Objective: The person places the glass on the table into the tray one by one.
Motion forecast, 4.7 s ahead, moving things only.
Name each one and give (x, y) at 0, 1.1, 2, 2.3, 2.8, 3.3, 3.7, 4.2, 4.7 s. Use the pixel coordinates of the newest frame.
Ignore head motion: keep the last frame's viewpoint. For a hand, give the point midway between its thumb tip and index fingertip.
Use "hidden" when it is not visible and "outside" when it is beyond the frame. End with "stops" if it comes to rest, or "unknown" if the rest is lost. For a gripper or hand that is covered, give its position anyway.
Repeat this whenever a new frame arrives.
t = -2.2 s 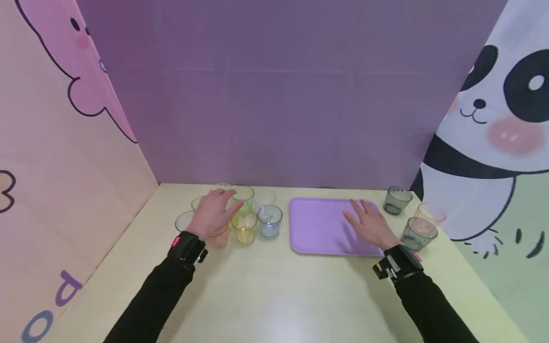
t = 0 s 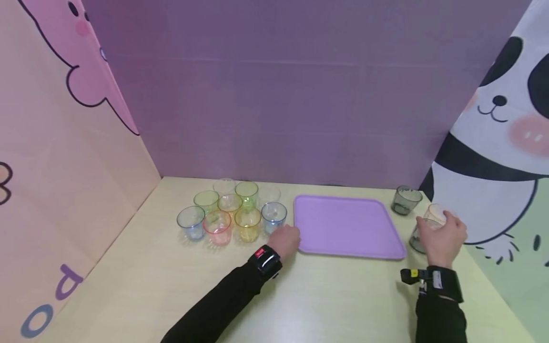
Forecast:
gray glass: (423, 236) (419, 231) (397, 217) (389, 211) (385, 206) (379, 200) stops
right hand: (433, 215) (422, 221) (398, 205) (389, 201) (385, 195) (380, 193) stops

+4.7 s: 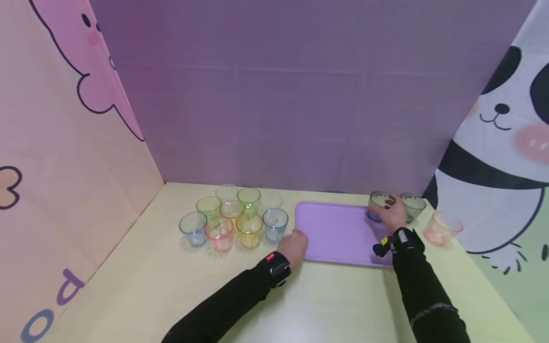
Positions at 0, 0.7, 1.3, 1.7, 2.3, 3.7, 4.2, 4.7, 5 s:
pink glass: (443, 228) (443, 228) (443, 228) (443, 228) (443, 228) (443, 228) (439, 227) (430, 227) (424, 225)
right hand: (381, 201) (385, 200) (395, 194) (404, 194) (420, 203) (444, 214) (446, 221) (435, 216) (429, 213)

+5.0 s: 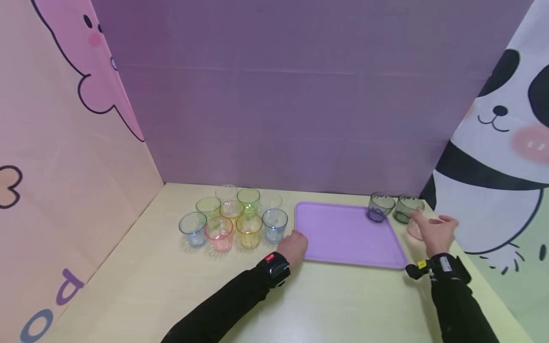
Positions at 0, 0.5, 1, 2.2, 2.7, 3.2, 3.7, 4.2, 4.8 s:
pink glass: (422, 225) (414, 223) (407, 223) (393, 226) stops
right hand: (427, 214) (416, 212) (407, 214) (393, 215) (390, 216) (389, 218) (390, 217) (399, 211) (416, 205)

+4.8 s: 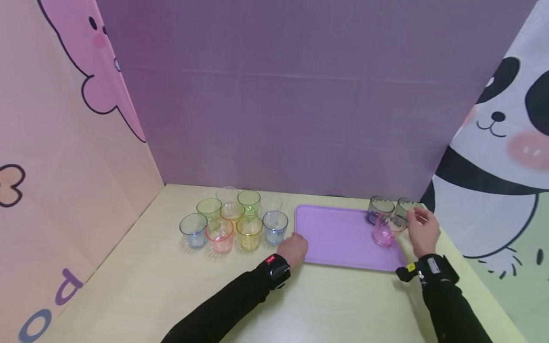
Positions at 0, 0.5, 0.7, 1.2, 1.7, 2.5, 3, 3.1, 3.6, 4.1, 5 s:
gray glass: (406, 212) (406, 212) (406, 212) (406, 212) (406, 213) (414, 213) (426, 219) (426, 221) (420, 231) (417, 234) (402, 249)
right hand: (415, 208) (421, 204) (418, 202) (409, 201) (407, 204) (420, 208) (429, 208) (429, 210) (424, 218) (422, 220) (403, 240)

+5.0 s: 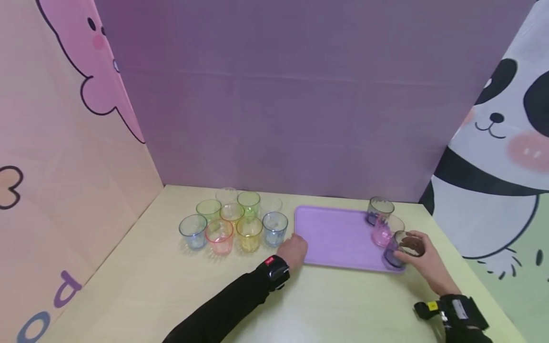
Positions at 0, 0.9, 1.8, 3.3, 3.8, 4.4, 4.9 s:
blue glass: (274, 228) (274, 228) (274, 228) (274, 228) (274, 228) (278, 227) (288, 228)
left hand: (299, 248) (299, 248) (298, 249) (301, 235) (281, 224) (280, 225) (290, 227)
right hand: (403, 241) (398, 244) (409, 255) stops

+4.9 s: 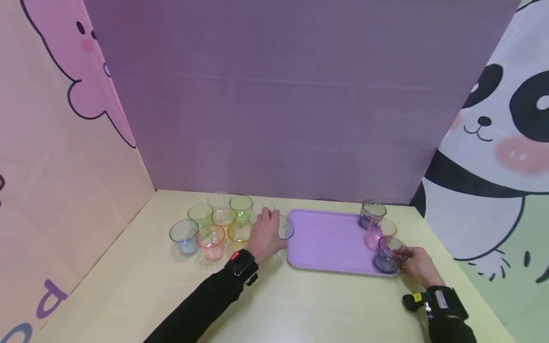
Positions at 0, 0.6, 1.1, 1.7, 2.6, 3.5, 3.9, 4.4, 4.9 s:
blue glass: (280, 232) (312, 226) (325, 222) (341, 217) (346, 214) stops
left hand: (283, 231) (313, 221) (328, 219) (341, 216) (345, 212) (348, 210) (346, 211) (337, 209) (337, 216)

